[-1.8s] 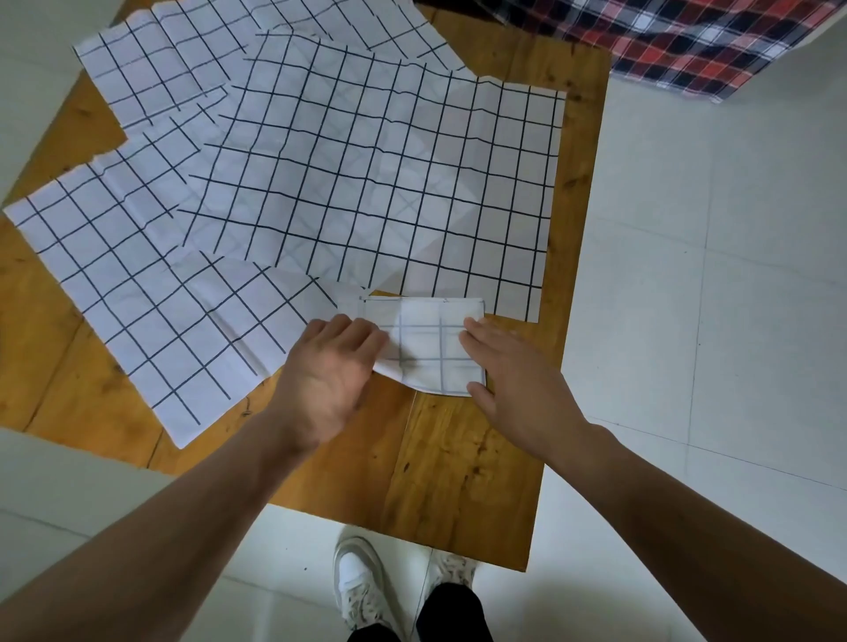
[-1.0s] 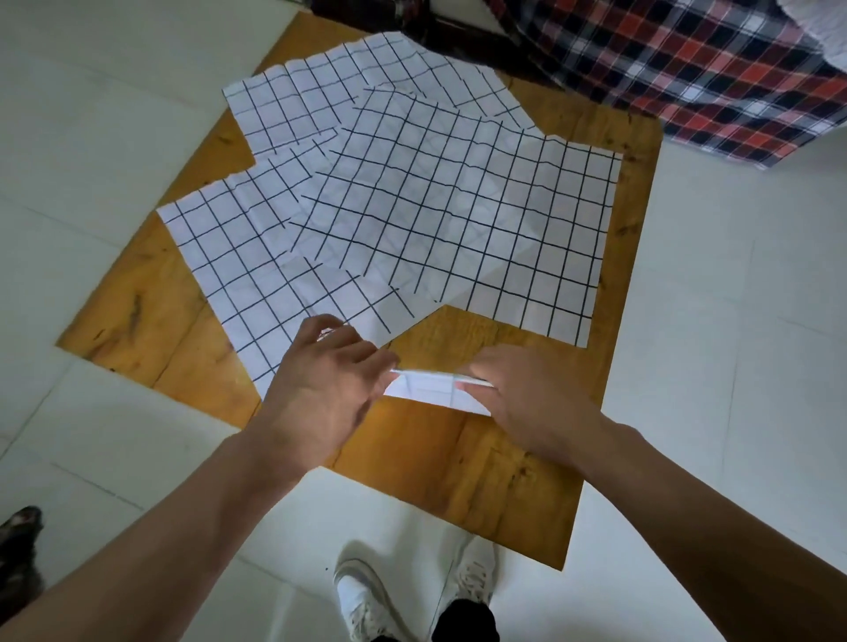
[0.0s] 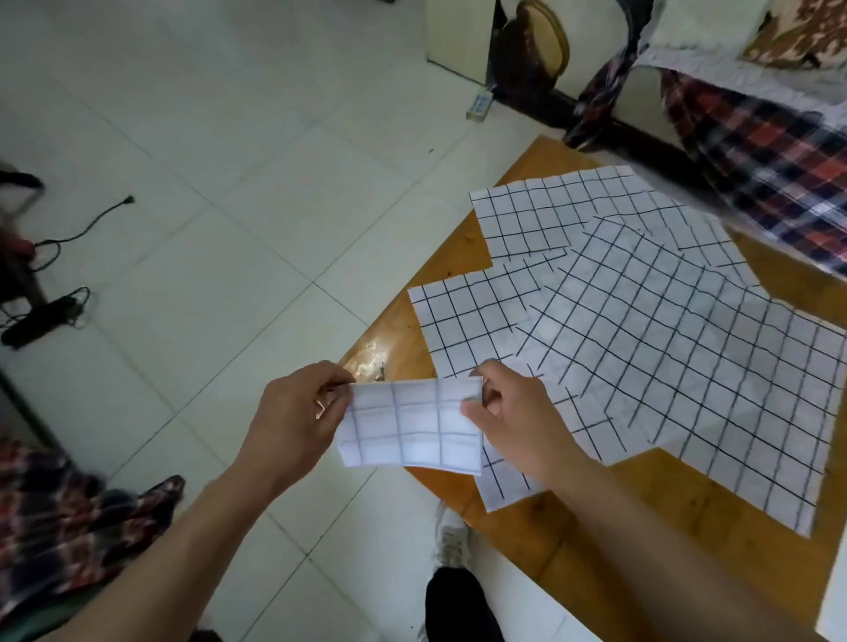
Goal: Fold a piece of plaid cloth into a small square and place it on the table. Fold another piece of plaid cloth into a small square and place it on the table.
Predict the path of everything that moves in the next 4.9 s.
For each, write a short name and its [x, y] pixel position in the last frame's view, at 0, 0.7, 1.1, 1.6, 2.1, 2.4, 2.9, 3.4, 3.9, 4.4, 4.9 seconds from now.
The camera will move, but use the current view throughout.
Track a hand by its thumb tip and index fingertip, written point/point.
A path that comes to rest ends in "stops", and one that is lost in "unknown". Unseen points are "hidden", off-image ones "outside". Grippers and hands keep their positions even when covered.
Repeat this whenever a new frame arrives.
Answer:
white grid-patterned cloth: [410, 425] [396, 393] stops
white grid-patterned cloth: [496, 338] [496, 338] [496, 338] [492, 359] [518, 354] [533, 330] [708, 429] [761, 565] [751, 621] outside outside
left hand: [343, 397]/[352, 388] [366, 338]/[366, 324] [415, 351]/[421, 341] [480, 460]/[496, 428] [493, 405]/[511, 391] [527, 405]/[549, 388] outside unknown
right hand: [465, 400]/[473, 397] [436, 390]/[441, 377] [501, 429]/[522, 402] [540, 464]/[544, 450] [630, 449]/[628, 445] [679, 450]/[692, 426] outside unknown

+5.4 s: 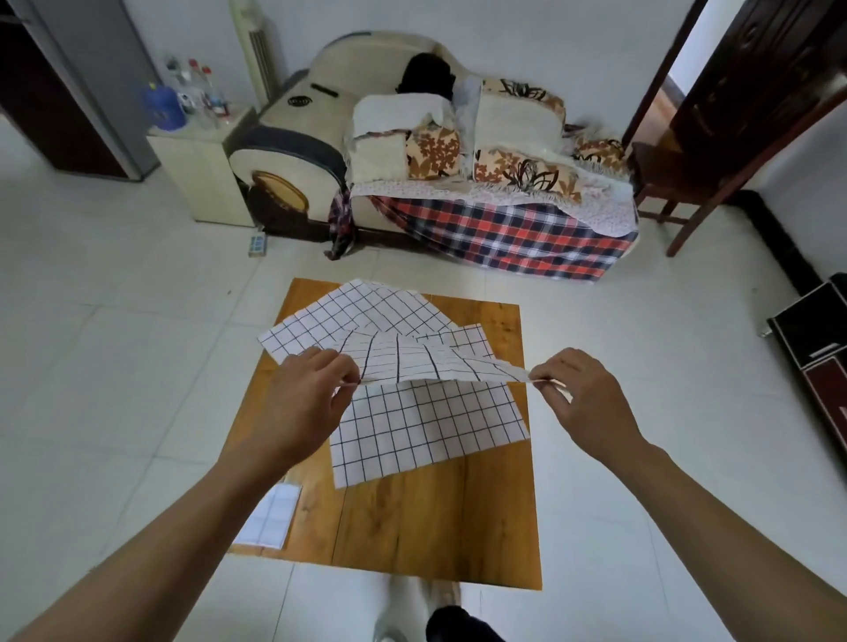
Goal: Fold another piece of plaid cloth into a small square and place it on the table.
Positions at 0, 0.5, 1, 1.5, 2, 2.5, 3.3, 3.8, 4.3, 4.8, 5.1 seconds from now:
white grid-patterned cloth: [421, 360] [427, 410] [427, 446] stops
left hand: [350, 391]/[352, 386] [363, 478]/[362, 483] [356, 475]/[358, 478] [370, 424]/[370, 425] [368, 410]/[369, 409] [369, 412]/[358, 390] [411, 493]/[406, 464] [424, 481]/[420, 456] [406, 488]/[400, 464] [398, 493]/[397, 467] [399, 489]/[397, 468]
right hand: [540, 386]/[534, 377] [513, 483]/[508, 483] [500, 478]/[498, 477] [493, 424]/[493, 422] [477, 400]/[476, 398] [478, 401]/[481, 388] [441, 480]/[441, 448] [432, 479]/[434, 446] [485, 478]/[488, 451] [490, 492]/[482, 453] [426, 485]/[430, 456]

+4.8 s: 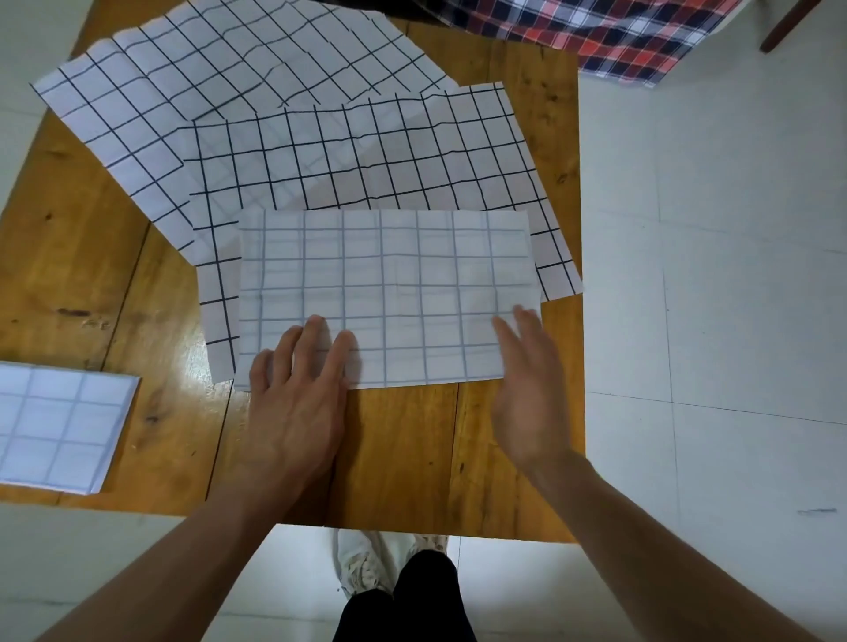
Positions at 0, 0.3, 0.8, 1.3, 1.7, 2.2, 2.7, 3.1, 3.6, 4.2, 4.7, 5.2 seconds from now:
white grid-patterned cloth: [390, 298] [391, 296] [388, 297] [389, 295] [391, 294] [415, 295] [406, 315] [392, 313] [398, 331] [401, 303] [405, 300] [403, 276]
left hand: [336, 385]/[336, 340] [336, 380]/[334, 341] [238, 392]/[235, 345] [248, 402]/[272, 363] [272, 377]/[273, 370] [331, 399]/[335, 362] [294, 378]/[296, 369] [293, 416]/[291, 415] [324, 440]/[320, 437] [302, 388]/[310, 341] [313, 358]/[315, 344] [314, 341]/[316, 313]
right hand: [508, 383]/[499, 317] [389, 373]/[397, 321] [391, 372]/[394, 322] [376, 377]/[373, 334] [355, 388]/[368, 324] [410, 382]/[386, 369] [461, 405]/[436, 387] [452, 393]/[457, 376] [489, 392]/[458, 349] [466, 396]/[467, 338] [482, 355]/[481, 325] [489, 303]/[492, 321]

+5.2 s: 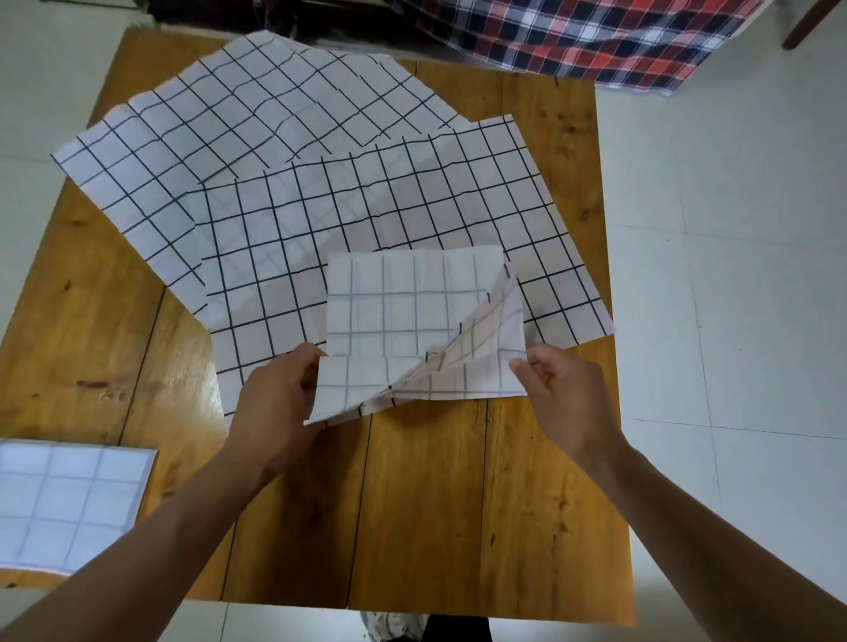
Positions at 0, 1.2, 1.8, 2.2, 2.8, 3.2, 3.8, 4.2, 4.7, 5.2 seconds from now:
left hand: [331, 405]/[332, 377] [344, 369]/[317, 347] [340, 371]/[338, 355] [354, 369]/[348, 354] [364, 382]/[367, 347] [337, 385]/[351, 344] [329, 392]/[354, 358] [352, 422]/[374, 356] [363, 397]/[370, 370] [385, 399]/[381, 400]
right hand: [514, 360]/[518, 379] [510, 354]/[515, 362] [503, 357]/[514, 343] [448, 372]/[446, 314] [454, 373]/[479, 292] [464, 387]/[487, 261] [519, 368]/[503, 258] [440, 381]/[440, 313] [439, 383]/[441, 313] [403, 428]/[406, 351]

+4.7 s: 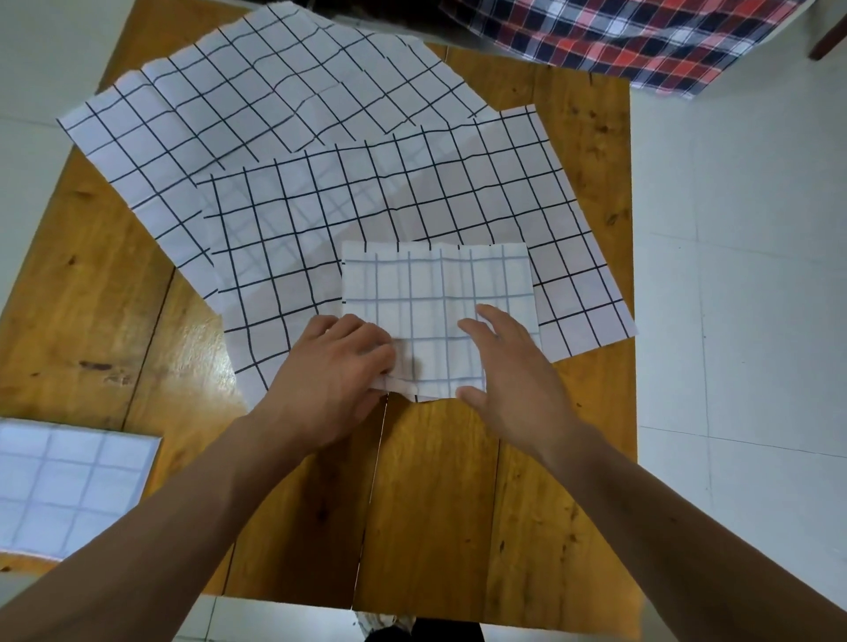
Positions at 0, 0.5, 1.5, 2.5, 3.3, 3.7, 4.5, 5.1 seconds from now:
white grid-patterned cloth: [441, 320] [442, 331] [435, 394] [426, 368] [426, 353] stops
left hand: [377, 395]/[386, 367] [406, 401]/[400, 401] [397, 482]/[402, 466] [364, 425]/[361, 427] [364, 396]/[329, 346] [361, 381]/[337, 346] [366, 379]/[371, 366] [379, 389]/[364, 376]
right hand: [456, 385]/[462, 312] [421, 432]/[427, 351] [507, 454]/[502, 405] [508, 398]/[504, 394] [510, 365]/[509, 356] [513, 358]/[516, 365] [501, 360]/[494, 341] [477, 378]/[485, 298]

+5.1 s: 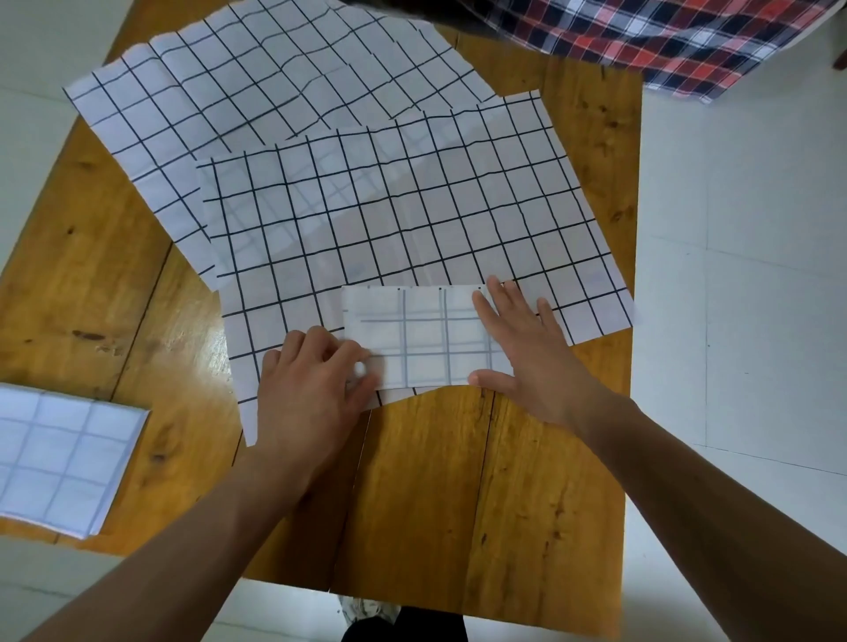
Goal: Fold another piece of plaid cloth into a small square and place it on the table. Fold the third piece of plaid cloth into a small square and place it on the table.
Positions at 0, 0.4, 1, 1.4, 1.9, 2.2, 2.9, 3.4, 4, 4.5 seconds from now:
white grid-patterned cloth: [423, 336] [422, 334] [429, 337] [425, 336] [430, 327] [417, 350] [301, 514] [311, 509] stops
white grid-patterned cloth: [408, 246] [408, 246] [408, 246] [408, 246] [408, 246] [408, 246] [408, 246] [408, 246] [407, 232] [441, 208]
left hand: [369, 374]/[355, 360] [452, 361]/[441, 315] [380, 373]/[385, 328] [393, 400]/[392, 355] [394, 355]/[396, 356] [357, 375]/[362, 378] [214, 487]/[218, 483] [237, 443]/[237, 413] [276, 377]/[280, 377] [411, 356]/[387, 337]
right hand: [468, 369]/[481, 288] [468, 370]/[483, 291] [512, 349]/[499, 297] [481, 388]/[478, 339] [477, 390]/[475, 335] [475, 363]/[467, 353] [353, 471]/[359, 424] [389, 408]/[393, 371] [402, 389]/[416, 317] [438, 337]/[414, 304]

